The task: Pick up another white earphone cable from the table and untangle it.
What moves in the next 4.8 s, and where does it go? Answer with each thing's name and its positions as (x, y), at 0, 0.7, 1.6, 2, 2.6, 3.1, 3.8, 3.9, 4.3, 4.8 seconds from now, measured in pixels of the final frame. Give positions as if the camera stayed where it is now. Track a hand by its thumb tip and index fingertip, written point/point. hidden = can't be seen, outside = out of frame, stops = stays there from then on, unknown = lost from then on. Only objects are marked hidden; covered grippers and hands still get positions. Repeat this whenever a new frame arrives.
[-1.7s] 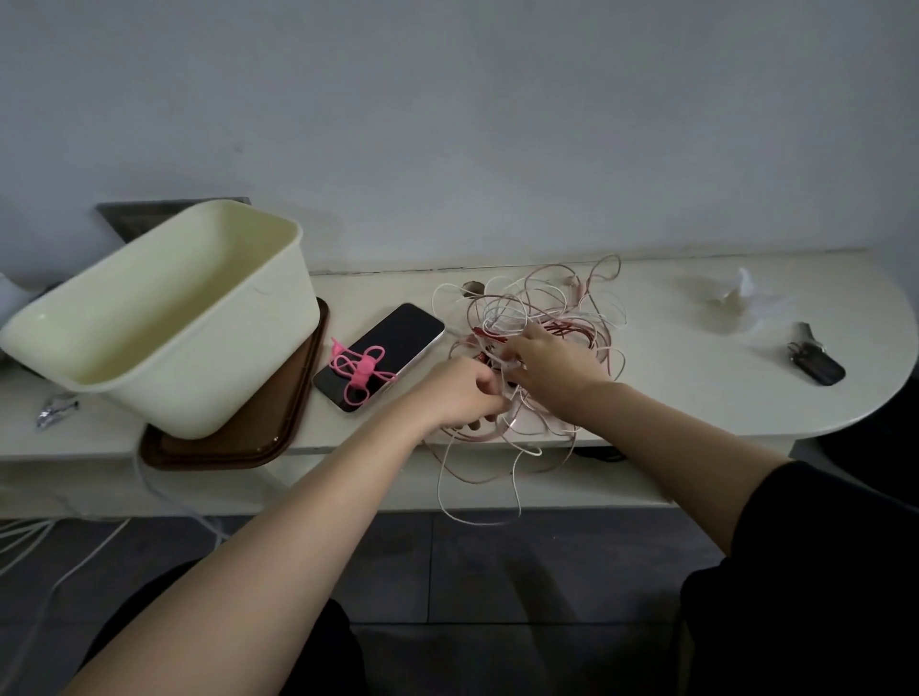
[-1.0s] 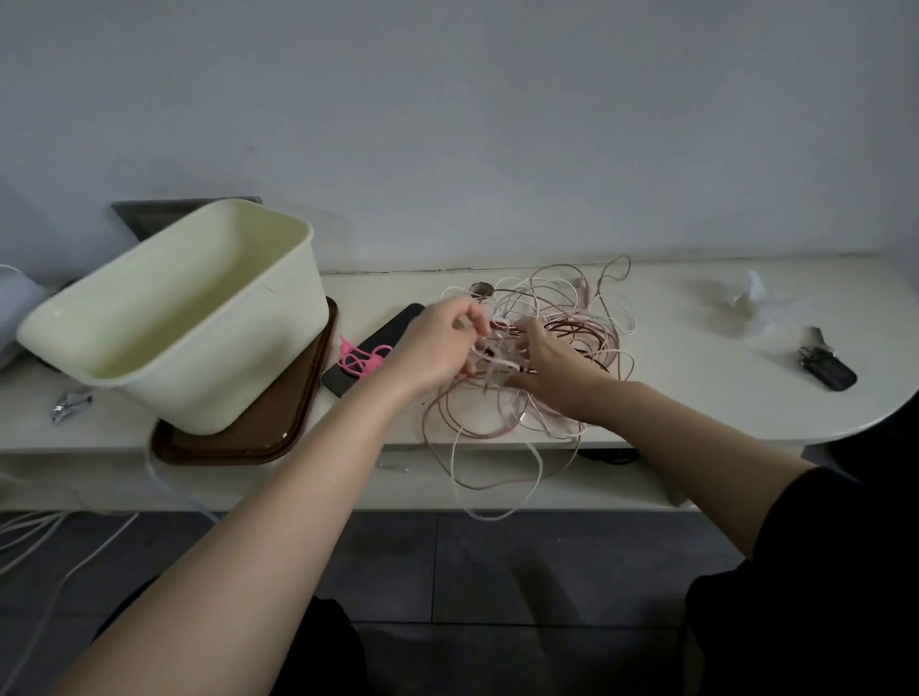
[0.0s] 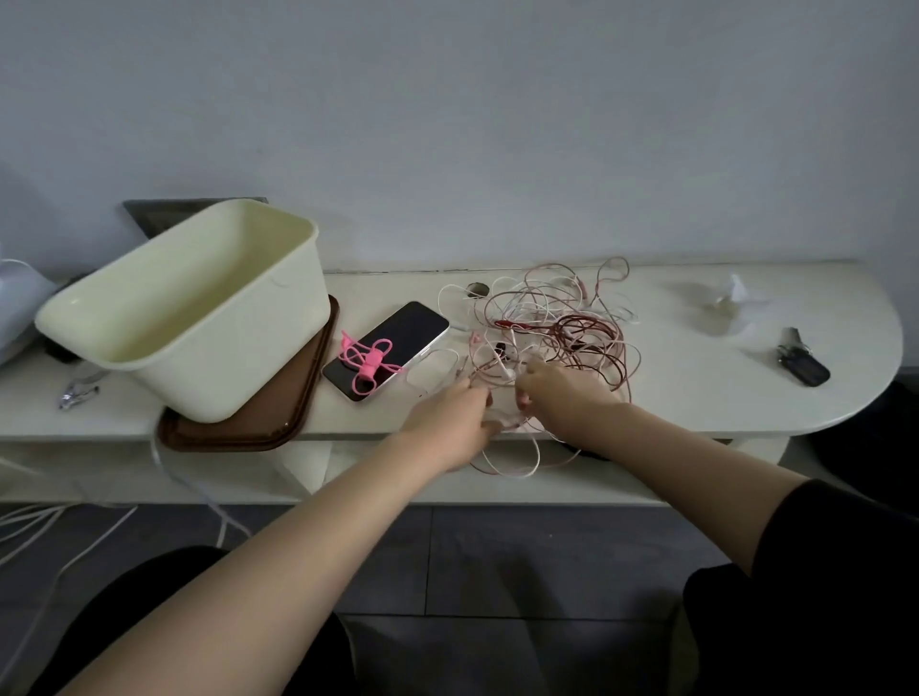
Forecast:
white earphone cable: (500, 416) (467, 301) (479, 337) (478, 333) (458, 350) (488, 346) (482, 325) stops
tangle of red and pink earphone cables: (560, 339) (538, 348) (540, 345) (535, 347) (534, 343) (536, 352) (535, 365) (534, 364) (536, 369) (532, 372)
left hand: (503, 415)/(487, 398) (441, 295)/(459, 310) (484, 323)/(486, 331) (459, 313)/(454, 338) (442, 338)/(445, 331) (517, 352)/(503, 343) (481, 314)/(482, 317) (480, 316)/(483, 320) (514, 357)/(501, 325) (499, 365)/(487, 326)
right hand: (536, 399)/(517, 395) (549, 333)/(540, 342) (493, 349)/(496, 335) (517, 352)/(519, 362) (520, 357)/(517, 351) (524, 349)/(506, 348) (520, 325)/(514, 341) (516, 322)/(515, 332) (510, 324)/(510, 335) (518, 335)/(514, 337)

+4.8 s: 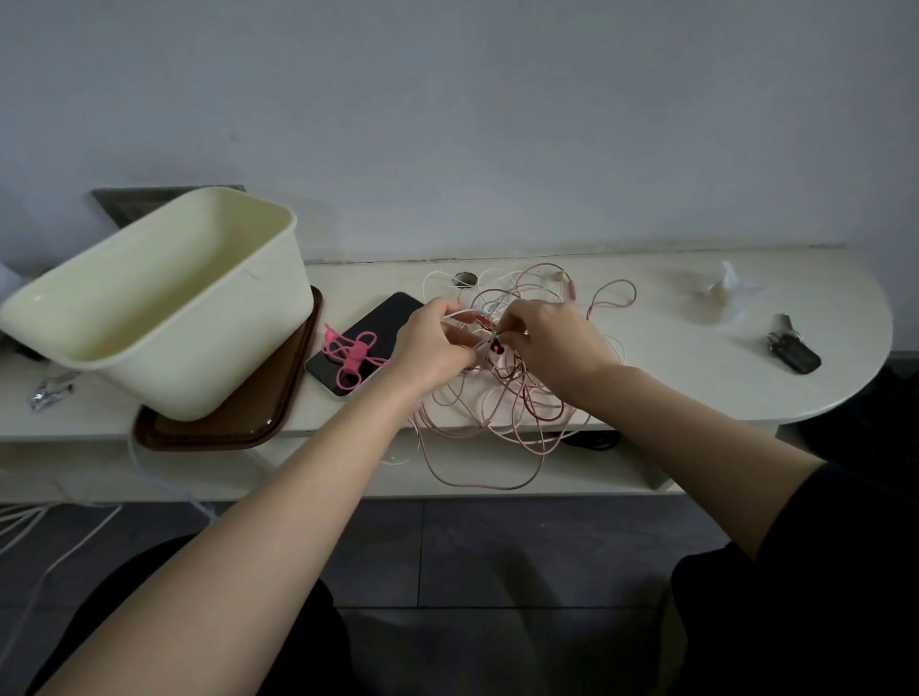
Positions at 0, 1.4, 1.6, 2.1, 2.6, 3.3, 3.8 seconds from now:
white earphone cable: (468, 316) (475, 347) (465, 351) (477, 351) (474, 353) (474, 368) (481, 380)
left hand: (486, 357)/(474, 317) (468, 367)/(469, 361) (453, 354)/(457, 351) (493, 367)/(479, 354) (464, 366)/(468, 369) (463, 365)/(473, 358) (499, 354)/(494, 375)
right hand: (505, 327)/(501, 329) (502, 309)/(514, 315) (509, 326)/(517, 335) (486, 339)/(495, 339) (541, 303)/(548, 318) (501, 326)/(507, 341) (494, 323)/(495, 333)

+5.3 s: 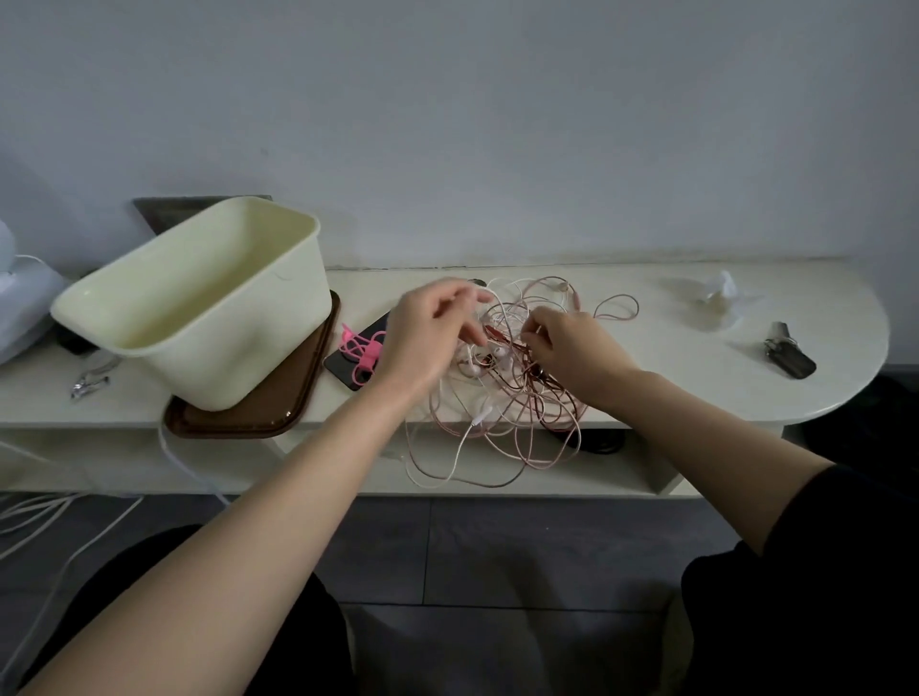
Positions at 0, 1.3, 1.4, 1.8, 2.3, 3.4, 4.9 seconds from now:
white earphone cable: (482, 359) (496, 382) (495, 386) (449, 342) (402, 397) (460, 355) (472, 307)
left hand: (471, 288)/(494, 298) (510, 371)/(500, 376) (509, 365)/(507, 376) (426, 316)/(450, 320) (377, 358)/(388, 369) (461, 293)/(471, 300) (463, 281)/(463, 293)
right hand: (529, 327)/(526, 332) (500, 337)/(499, 345) (501, 334)/(503, 340) (565, 331)/(564, 339) (572, 339)/(566, 344) (540, 335)/(543, 344) (564, 360)/(550, 328)

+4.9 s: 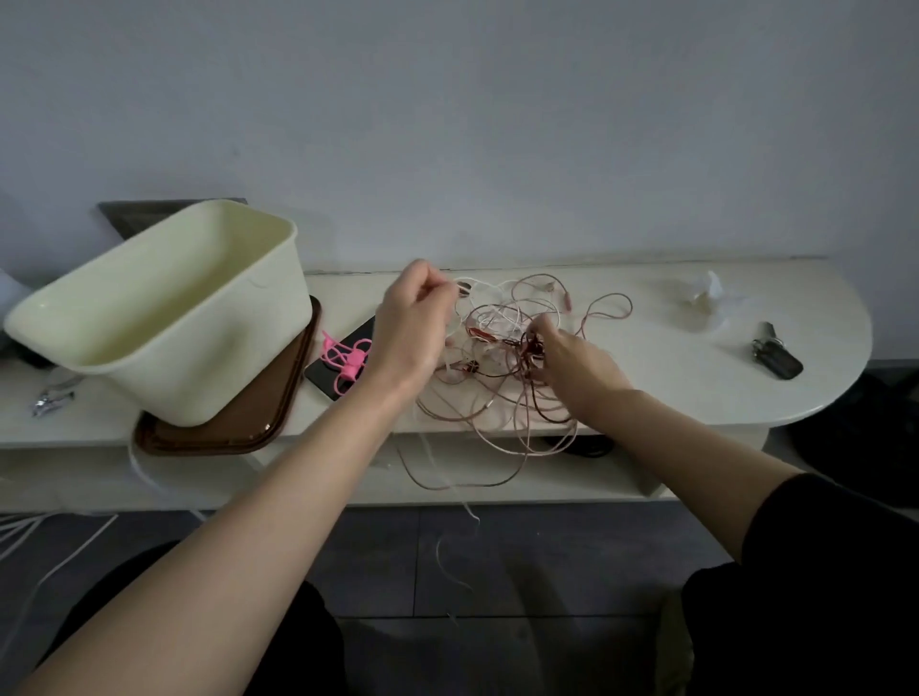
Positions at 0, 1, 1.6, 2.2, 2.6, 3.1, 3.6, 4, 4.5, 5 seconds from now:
white earphone cable: (457, 316) (403, 295) (413, 294) (411, 287) (482, 352) (505, 327) (502, 304) (496, 296) (481, 292) (463, 282)
tangle of red and pink earphone cables: (514, 362) (486, 376) (507, 367) (514, 375) (519, 384) (520, 371) (513, 365) (510, 370) (506, 369) (510, 377)
left hand: (447, 289)/(446, 301) (385, 280)/(406, 299) (395, 274)/(416, 291) (410, 325)/(417, 338) (500, 370)/(486, 366) (509, 392)/(509, 397) (490, 372)/(494, 376) (492, 330)/(496, 333) (494, 333)/(484, 335) (476, 344)/(468, 338)
right hand: (553, 366)/(537, 333) (484, 369)/(475, 350) (438, 396)/(417, 375) (507, 309)/(504, 323) (492, 322)/(491, 341) (518, 286)/(506, 300) (525, 252)/(512, 265) (500, 269)/(489, 282) (501, 278)/(490, 292) (526, 268)/(507, 285)

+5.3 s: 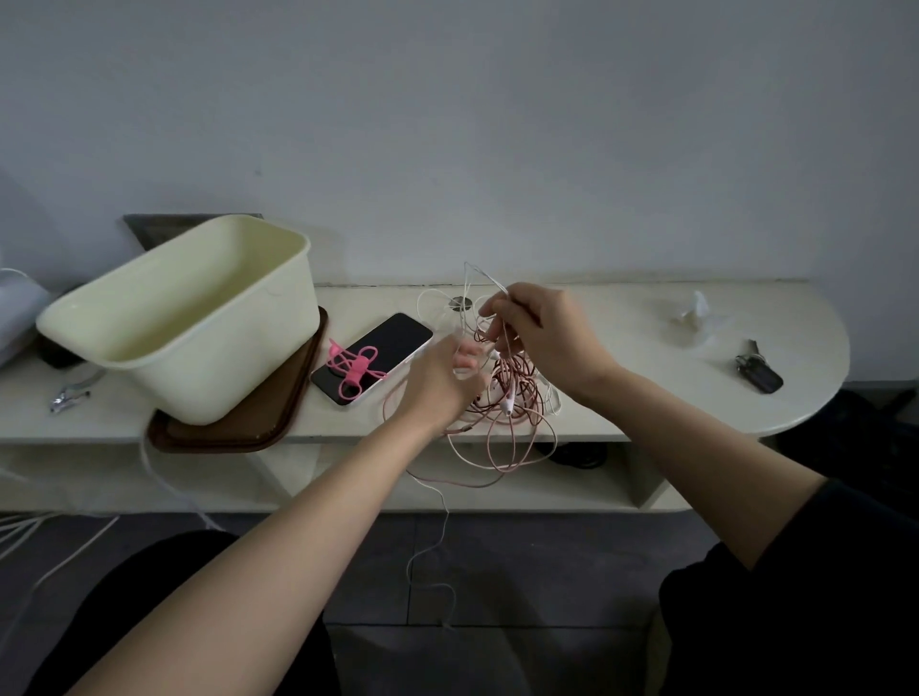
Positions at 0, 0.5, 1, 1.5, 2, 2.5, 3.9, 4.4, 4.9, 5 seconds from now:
white earphone cable: (471, 307) (489, 304) (468, 288) (456, 329) (488, 421) (469, 386) (525, 419) (465, 436) (486, 371) (489, 370)
left hand: (488, 369)/(484, 352) (509, 353)/(509, 353) (483, 339)/(474, 329) (449, 344)/(455, 374) (487, 417)/(494, 455) (441, 394)/(440, 428) (516, 436)/(538, 473) (487, 394)/(499, 433) (452, 383)/(465, 419) (452, 386)/(467, 420)
right hand: (499, 301)/(483, 317) (512, 286)/(497, 302) (533, 283)/(517, 297) (521, 306)/(507, 317) (520, 494)/(505, 446) (551, 347)/(534, 373) (532, 325)/(513, 342) (550, 367)/(560, 336) (572, 314)/(553, 336) (591, 307)/(571, 327)

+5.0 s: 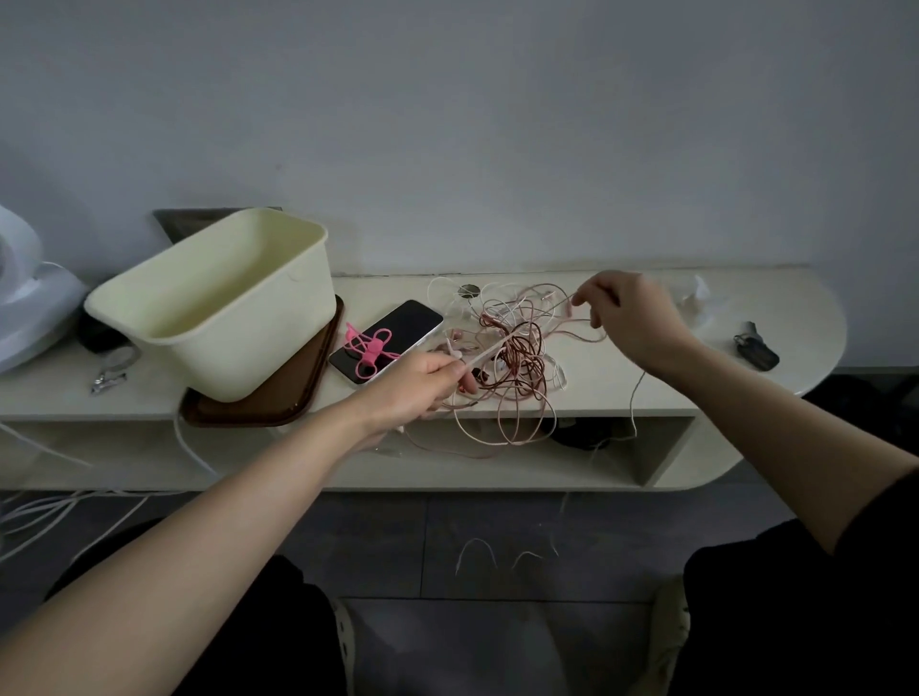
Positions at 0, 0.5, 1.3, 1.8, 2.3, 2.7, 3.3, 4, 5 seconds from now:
white earphone cable: (495, 344) (468, 309) (469, 361) (469, 383) (468, 380) (468, 372) (454, 359) (465, 384) (455, 351)
left hand: (462, 358)/(476, 390) (437, 286)/(461, 278) (482, 323)/(502, 339) (487, 348)/(495, 375) (487, 350)/(490, 369) (481, 333)/(505, 346) (461, 305)/(488, 310) (487, 358)/(508, 380) (467, 315)/(495, 331)
right hand: (591, 285)/(572, 304) (528, 342)/(541, 364) (484, 363)/(489, 367) (482, 380)/(504, 319) (508, 329)/(501, 354) (513, 343)/(507, 368) (474, 381)/(473, 392) (489, 345)/(502, 348) (475, 371)/(463, 390)

